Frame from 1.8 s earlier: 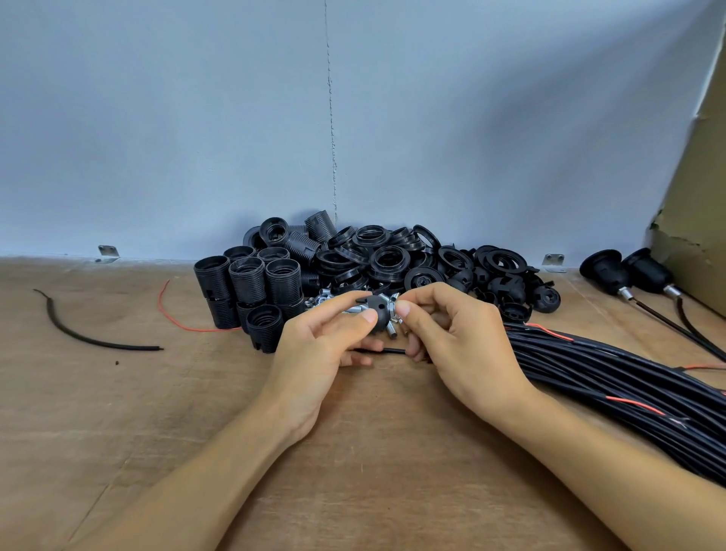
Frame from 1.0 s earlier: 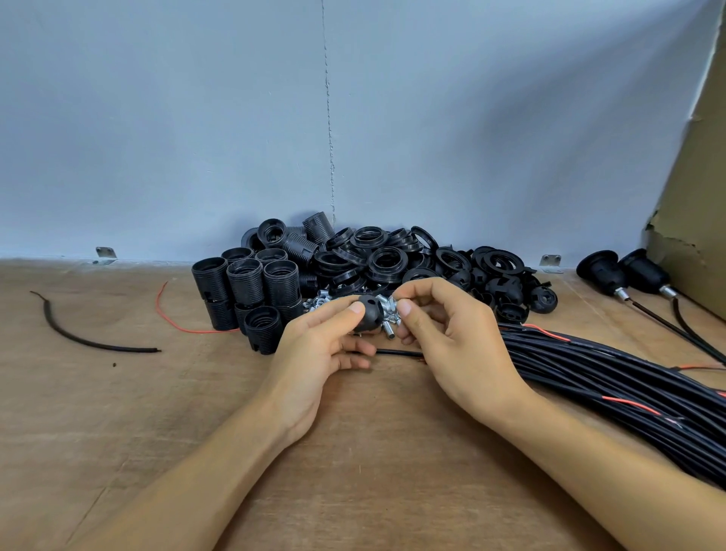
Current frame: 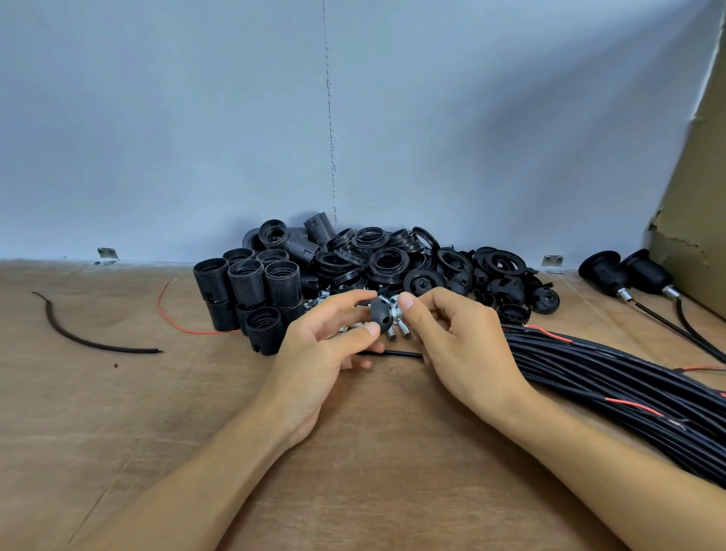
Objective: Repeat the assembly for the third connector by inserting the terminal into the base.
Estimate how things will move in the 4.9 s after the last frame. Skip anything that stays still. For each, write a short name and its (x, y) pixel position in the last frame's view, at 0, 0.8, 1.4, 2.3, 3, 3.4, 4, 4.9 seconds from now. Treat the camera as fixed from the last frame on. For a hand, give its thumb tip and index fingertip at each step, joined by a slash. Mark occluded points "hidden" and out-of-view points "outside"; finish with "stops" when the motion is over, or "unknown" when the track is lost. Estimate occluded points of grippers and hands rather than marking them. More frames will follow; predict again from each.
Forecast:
black plastic connector base cap: (380, 314) (380, 316) (379, 316) (390, 325) (390, 326) (395, 331) (397, 321) (350, 314)
silver threaded metal terminal: (396, 311) (400, 318) (397, 318) (405, 324) (406, 323) (407, 327) hidden hidden
short black cable with red and black leads: (399, 353) (399, 353) (399, 353) (399, 353) (399, 353) (399, 353) (399, 353) (382, 353)
left hand: (379, 328)/(381, 295) (376, 332)/(381, 296) (373, 330)/(381, 297) (393, 338)/(392, 304) (389, 325)/(390, 308) (400, 351)/(391, 316) (399, 332)/(394, 304) (343, 312)/(344, 288)
right hand: (402, 294)/(410, 331) (407, 295)/(410, 328) (405, 297)/(403, 338) (410, 293)/(425, 352) (408, 294)/(432, 344) (410, 297)/(438, 341) (408, 292)/(435, 338) (394, 347)/(393, 345)

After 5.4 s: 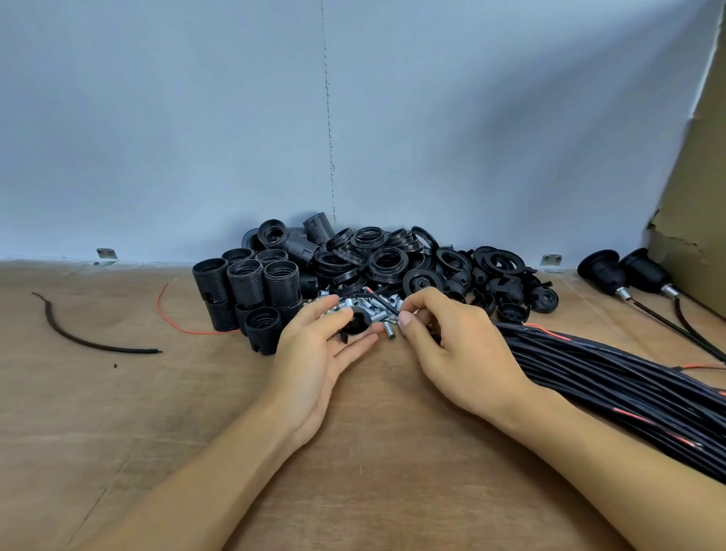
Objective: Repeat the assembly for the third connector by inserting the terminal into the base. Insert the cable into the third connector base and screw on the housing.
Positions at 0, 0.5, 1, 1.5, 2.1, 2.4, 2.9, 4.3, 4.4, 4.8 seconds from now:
black plastic connector base cap: (355, 323) (355, 316) (369, 325) (369, 324) (380, 324) (372, 324) (357, 316) (386, 314) (388, 317) (395, 326)
short black cable with red and black leads: (391, 308) (386, 323) (389, 330) (387, 327) (394, 321) (386, 328) (398, 341) (392, 369) (425, 290) (436, 290)
left hand: (345, 311)/(348, 297) (341, 311)/(361, 301) (359, 320)/(354, 302) (360, 317)/(353, 302) (375, 322)/(365, 302) (366, 319)/(355, 300) (348, 304)/(341, 292) (394, 321)/(403, 282) (396, 327)/(404, 283) (398, 341)/(402, 311)
right hand: (403, 314)/(400, 315) (397, 327)/(403, 338) (396, 329)/(405, 341) (397, 327)/(402, 338) (395, 327)/(403, 338) (393, 328)/(388, 297) (413, 361)/(424, 361) (384, 284)/(393, 328) (391, 280)/(399, 330) (451, 246)/(419, 283)

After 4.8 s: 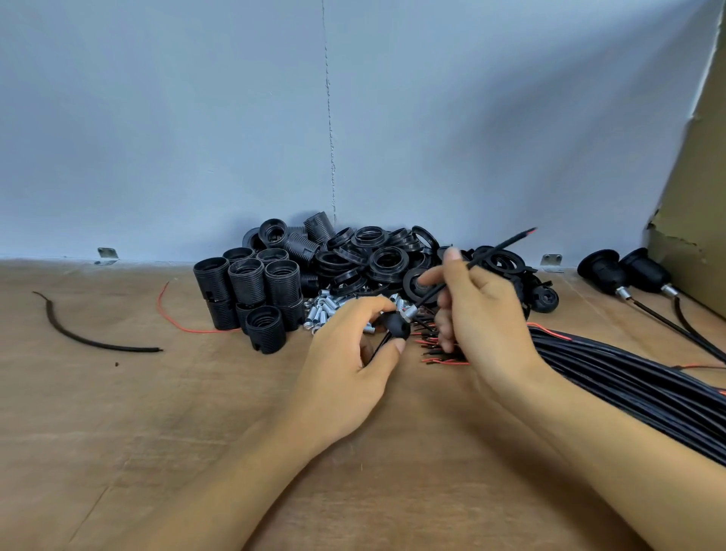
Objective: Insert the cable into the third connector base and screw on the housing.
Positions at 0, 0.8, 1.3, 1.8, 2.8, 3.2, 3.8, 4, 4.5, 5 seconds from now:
black plastic connector base cap: (396, 325) (378, 325) (381, 324) (385, 328) hidden hidden (393, 345) (401, 344) (411, 358) (404, 369)
silver threaded metal terminal: (410, 312) (394, 317) (400, 318) (404, 321) hidden hidden hidden hidden hidden hidden
short black cable with red and black leads: (437, 289) (509, 291) (487, 310) (484, 315) (486, 314) (477, 315) (486, 313) (499, 317) (513, 317) (514, 322)
black threaded socket housing: (282, 281) (282, 281) (282, 281) (282, 281) (282, 281) (282, 276) (327, 253) (372, 261) (400, 303) (356, 301)
left hand: (399, 340)/(402, 310) (377, 340)/(387, 306) (382, 339)/(392, 301) (382, 344)/(395, 307) (379, 344)/(392, 336) (370, 349)/(372, 342) (376, 347)/(385, 345) (386, 343)/(402, 319) (391, 356)/(383, 315) (357, 303)/(353, 300)
right hand: (451, 246)/(420, 282) (467, 273)/(449, 287) (436, 301)/(424, 316) (423, 290)/(410, 338) (335, 297)/(338, 283) (263, 275)/(292, 248) (331, 235)/(331, 232) (388, 247)/(366, 258) (418, 293)/(401, 278) (380, 339)/(378, 294)

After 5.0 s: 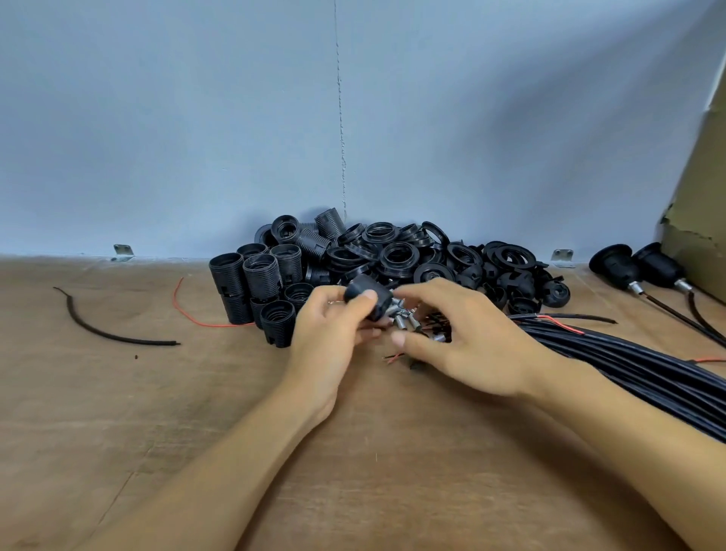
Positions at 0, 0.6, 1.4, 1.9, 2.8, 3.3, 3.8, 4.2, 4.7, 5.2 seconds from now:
black plastic connector base cap: (417, 362) (425, 345) (447, 309) (448, 313) (452, 327) (450, 328) (448, 339) (447, 331) (448, 337) hidden
short black cable with red and black leads: (528, 316) (519, 314) (542, 316) (541, 315) (534, 309) (534, 310) (524, 309) (523, 310) (517, 304) (526, 308)
black threaded socket housing: (369, 295) (365, 306) (384, 326) (384, 331) (384, 331) (383, 332) (377, 332) (380, 335) (382, 335) (380, 328)
left hand: (370, 297)/(366, 295) (349, 300)/(363, 279) (395, 350)/(399, 306) (392, 351)/(400, 310) (402, 349)/(392, 314) (399, 351)/(392, 314) (390, 351)/(388, 312) (400, 354)/(387, 315) (399, 355)/(389, 315) (403, 343)/(385, 311)
right hand: (394, 332)/(390, 289) (407, 340)/(385, 334) (423, 300)/(422, 305) (420, 309)/(419, 313) (429, 337)/(413, 338) (419, 332)/(413, 339) (428, 351)/(418, 348) (417, 339)/(412, 338) (424, 348)/(444, 342) (405, 322)/(432, 331)

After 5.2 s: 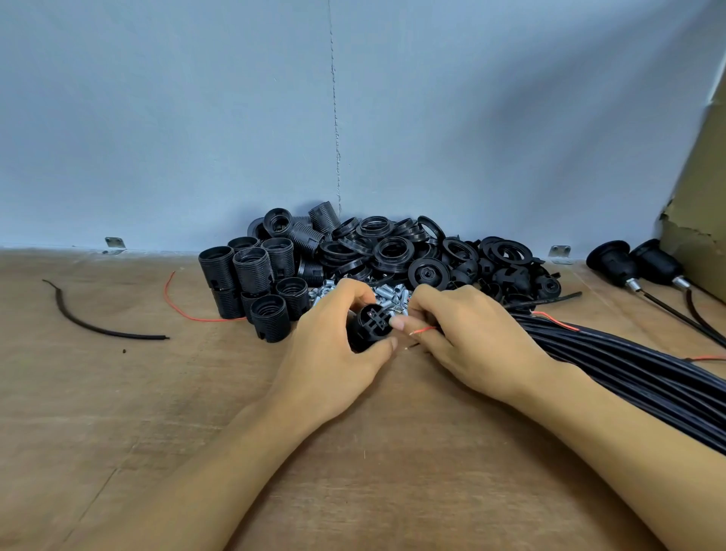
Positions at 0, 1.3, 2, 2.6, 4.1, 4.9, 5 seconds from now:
black plastic connector base cap: hidden (446, 311) (447, 314) (443, 316) (430, 320) stops
short black cable with red and black leads: (520, 304) (541, 305) (540, 305) (540, 304) (522, 309) (516, 312) (515, 312)
black threaded socket housing: (371, 324) (370, 338) (366, 333) (368, 333) (366, 330) stops
left hand: (394, 338)/(376, 306) (390, 349)/(390, 295) (392, 354)/(379, 316) (395, 354)/(383, 311) (403, 345)/(379, 317) (406, 342)/(379, 316) (399, 339)/(376, 315)
right hand: (396, 318)/(424, 327) (408, 321)/(404, 322) (406, 325)/(407, 331) (401, 326)/(403, 331) (390, 319)/(395, 330) stops

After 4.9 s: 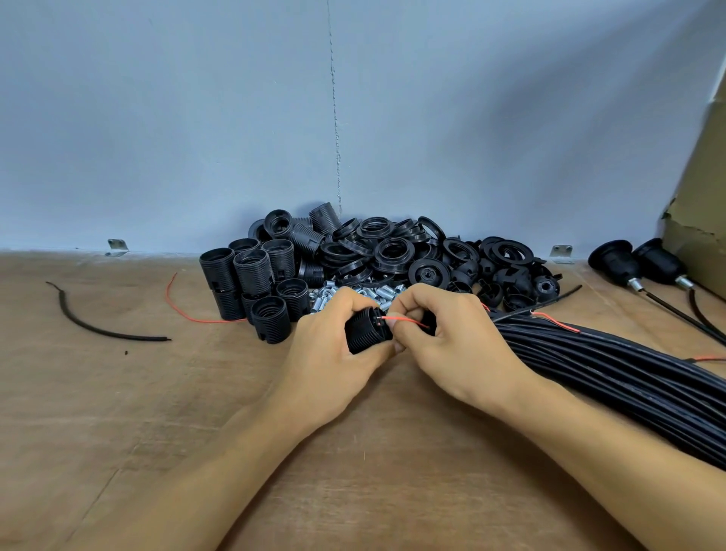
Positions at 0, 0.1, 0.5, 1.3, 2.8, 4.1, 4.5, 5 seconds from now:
black plastic connector base cap: (428, 323) (428, 323) (429, 324) (436, 316) (430, 335) (424, 343) (423, 350) hidden
short black cable with red and black leads: (516, 312) (515, 313) (514, 310) (525, 307) (510, 307) (534, 306) stops
left hand: (405, 342)/(379, 317) (399, 339)/(376, 316) (402, 342)/(377, 319) (400, 336)/(378, 306) (397, 347)/(378, 323) (394, 335)/(373, 300) (394, 335)/(372, 302) (391, 339)/(378, 306)
right hand: (392, 318)/(392, 329) (392, 318)/(392, 330) (393, 320)/(394, 332) (393, 315)/(396, 339) (392, 327)/(397, 351) (386, 319)/(389, 321) (385, 327)/(390, 334) (384, 329)/(389, 337)

